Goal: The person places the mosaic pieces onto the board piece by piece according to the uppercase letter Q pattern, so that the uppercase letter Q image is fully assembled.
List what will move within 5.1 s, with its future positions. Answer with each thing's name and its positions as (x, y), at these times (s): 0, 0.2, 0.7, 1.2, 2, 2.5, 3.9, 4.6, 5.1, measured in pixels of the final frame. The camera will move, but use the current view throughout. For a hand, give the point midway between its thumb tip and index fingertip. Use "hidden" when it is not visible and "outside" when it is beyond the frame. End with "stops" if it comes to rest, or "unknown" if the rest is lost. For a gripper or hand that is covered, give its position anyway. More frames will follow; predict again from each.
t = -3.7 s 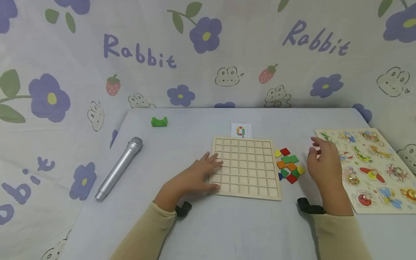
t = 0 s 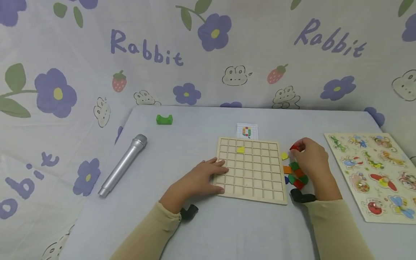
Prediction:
red square tile: (295, 148) (280, 140) (249, 148) stops
yellow quarter-circle tile: (285, 156) (285, 156) (285, 156) (285, 156) (285, 156) (286, 155) (255, 151) stops
right hand: (288, 147) (276, 140) (251, 144) (248, 147) (282, 146) (280, 153) (256, 148) (301, 150) (297, 160)

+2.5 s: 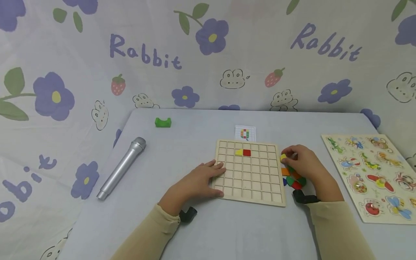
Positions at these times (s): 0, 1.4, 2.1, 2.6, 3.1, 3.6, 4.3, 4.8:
yellow quarter-circle tile: (283, 157) (254, 153) stops
green square tile: (299, 166) (299, 166) (299, 166) (300, 166) (301, 159) (256, 158) stops
right hand: (278, 155) (254, 150) (298, 152) (295, 162) (296, 157) (257, 154) (256, 156) (291, 157)

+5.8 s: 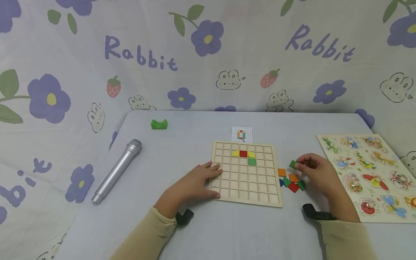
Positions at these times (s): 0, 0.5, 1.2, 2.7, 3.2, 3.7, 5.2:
green square tile: (293, 164) (253, 167) stops
orange square tile: (293, 178) (293, 178) (293, 178) (265, 151) (235, 158) stops
orange square tile: (282, 173) (282, 173) (282, 173) (282, 173) (282, 173) (282, 173) (277, 161)
right hand: (288, 160) (255, 162) (256, 161) (266, 149) (237, 153) (237, 155) (273, 158)

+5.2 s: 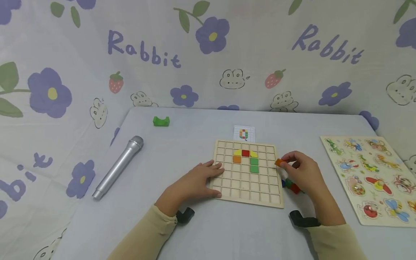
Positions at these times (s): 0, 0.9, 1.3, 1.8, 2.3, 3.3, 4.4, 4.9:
orange square tile: (280, 162) (236, 167) stops
green quarter-circle tile: (304, 188) (304, 188) (304, 188) (305, 186) (306, 184) (303, 186) (236, 175) (236, 175)
right hand: (276, 160) (239, 162) (249, 158) (297, 181) (299, 180) (296, 182) (239, 168) (238, 171)

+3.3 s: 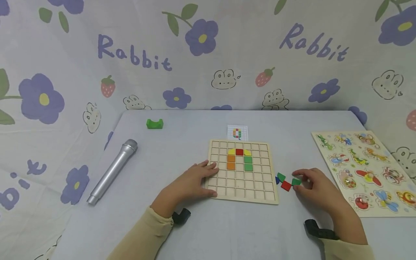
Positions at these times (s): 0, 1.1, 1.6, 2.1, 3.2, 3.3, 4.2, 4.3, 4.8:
green quarter-circle tile: (296, 182) (230, 174) stops
red square tile: (286, 186) (286, 186) (286, 186) (286, 186) (286, 186) (286, 186) (287, 184) (292, 180) (245, 171)
right hand: (289, 178) (233, 167) (233, 169) (231, 171) (231, 172) (232, 171) (283, 181) (286, 178) (246, 166)

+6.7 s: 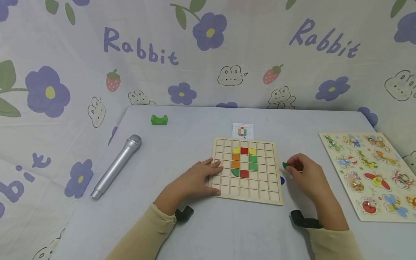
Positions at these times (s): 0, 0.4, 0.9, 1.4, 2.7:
green quarter-circle tile: (286, 165) (256, 174) stops
small blue tile: (283, 181) (283, 180) (283, 180) (283, 180) (261, 179)
right hand: (282, 164) (256, 168) (256, 169) (280, 173) (257, 178)

